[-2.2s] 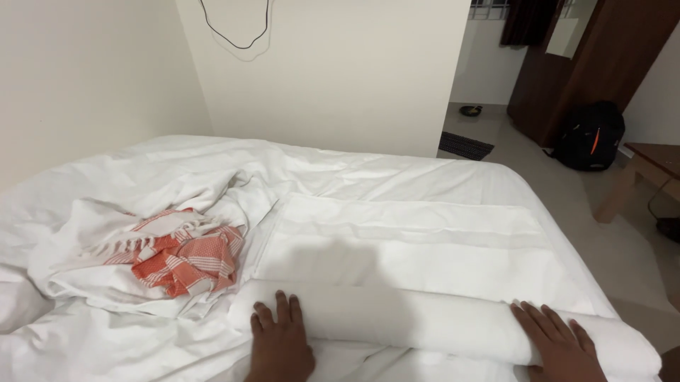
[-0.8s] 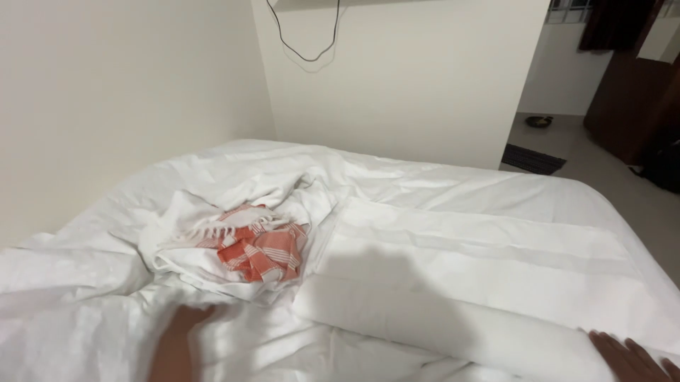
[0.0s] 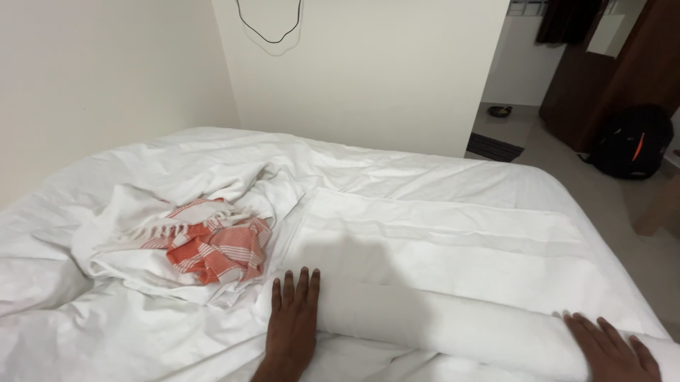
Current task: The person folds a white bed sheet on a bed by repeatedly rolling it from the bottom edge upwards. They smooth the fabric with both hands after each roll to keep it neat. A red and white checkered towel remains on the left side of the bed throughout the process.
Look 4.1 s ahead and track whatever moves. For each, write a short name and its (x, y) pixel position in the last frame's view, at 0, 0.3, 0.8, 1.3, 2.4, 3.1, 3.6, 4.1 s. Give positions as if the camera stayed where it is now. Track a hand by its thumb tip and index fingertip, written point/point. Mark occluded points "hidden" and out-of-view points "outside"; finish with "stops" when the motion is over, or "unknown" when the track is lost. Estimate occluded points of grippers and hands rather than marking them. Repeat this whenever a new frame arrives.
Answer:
white rolled sheet: (452, 303) (452, 309) (447, 324) (448, 323) (446, 330) (446, 335) (447, 337) (445, 345)
left hand: (301, 319)/(312, 270) (302, 312)/(310, 279) (298, 334)/(301, 305) (322, 359)/(328, 300) (289, 360)/(306, 311) (292, 343)/(308, 320) (293, 352)/(307, 315) (283, 341)/(298, 337)
right hand: (555, 365)/(575, 317) (557, 381)/(571, 325) outside/(600, 342) (598, 379)/(601, 342) outside/(578, 351) unknown

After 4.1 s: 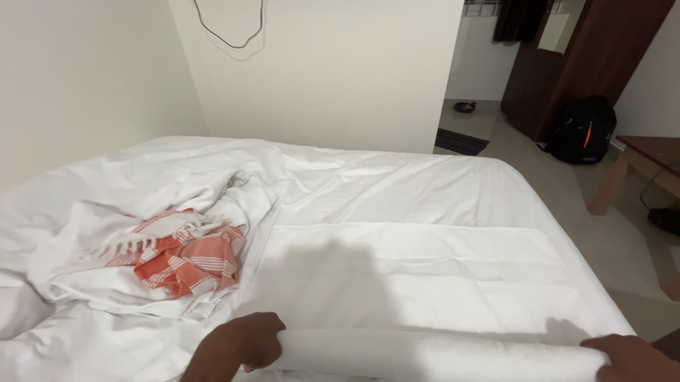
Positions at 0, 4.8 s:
white rolled sheet: (425, 337) (431, 305)
left hand: (263, 349)/(279, 344) (257, 303)/(251, 313)

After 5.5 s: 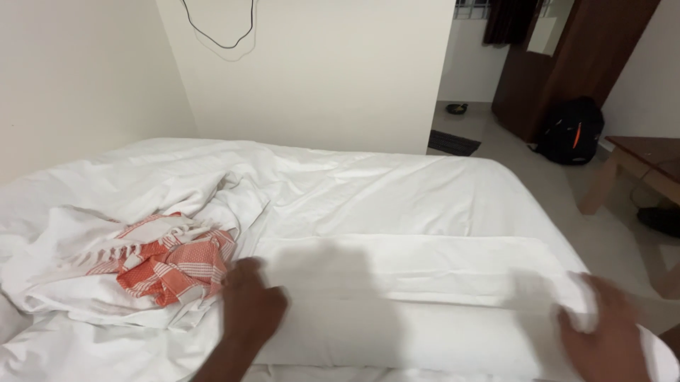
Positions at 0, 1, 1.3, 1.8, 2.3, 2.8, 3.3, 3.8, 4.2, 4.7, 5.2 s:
white rolled sheet: (420, 320) (398, 316) (418, 304) (420, 334) (413, 335) (421, 358) (421, 354) (421, 352) (418, 340) stops
left hand: (275, 294)/(257, 269) (283, 311)/(258, 291) (304, 353)/(286, 302) (309, 371)/(318, 313) (299, 356)/(316, 311) outside/(307, 360) outside/(306, 351) (303, 378)/(310, 344) (264, 352)/(269, 325) (216, 374)/(223, 340) (224, 360)/(220, 345)
right hand: (551, 316)/(556, 289) (536, 318)/(540, 296) (538, 341)/(528, 302) outside/(493, 316) (525, 378)/(488, 320) outside/(498, 349) outside/(504, 341) (542, 379)/(517, 336) (574, 360)/(580, 326) unknown

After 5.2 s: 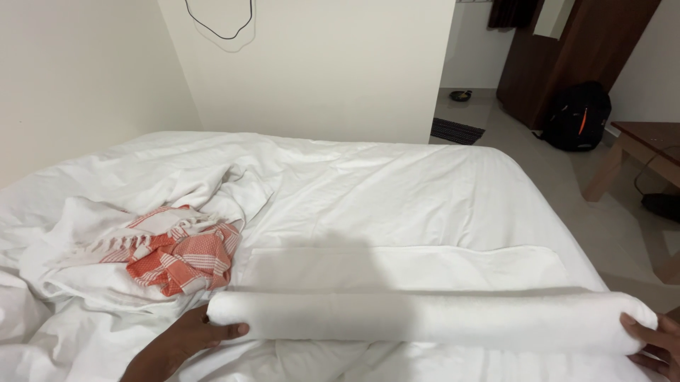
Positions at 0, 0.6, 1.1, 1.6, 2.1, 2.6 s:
white rolled sheet: (425, 312) (426, 300) (424, 292) (420, 316) (415, 320) (417, 322)
left hand: (248, 326)/(242, 315) (248, 295)/(239, 301) (248, 284)/(239, 287) (227, 303)/(220, 296) (286, 290)/(278, 278) (284, 294)/(270, 285)
right hand: (617, 316)/(636, 321) (620, 303)/(634, 323) (603, 297)/(620, 311) (607, 308)/(612, 311) (535, 299)/(539, 278) (541, 294)/(552, 291)

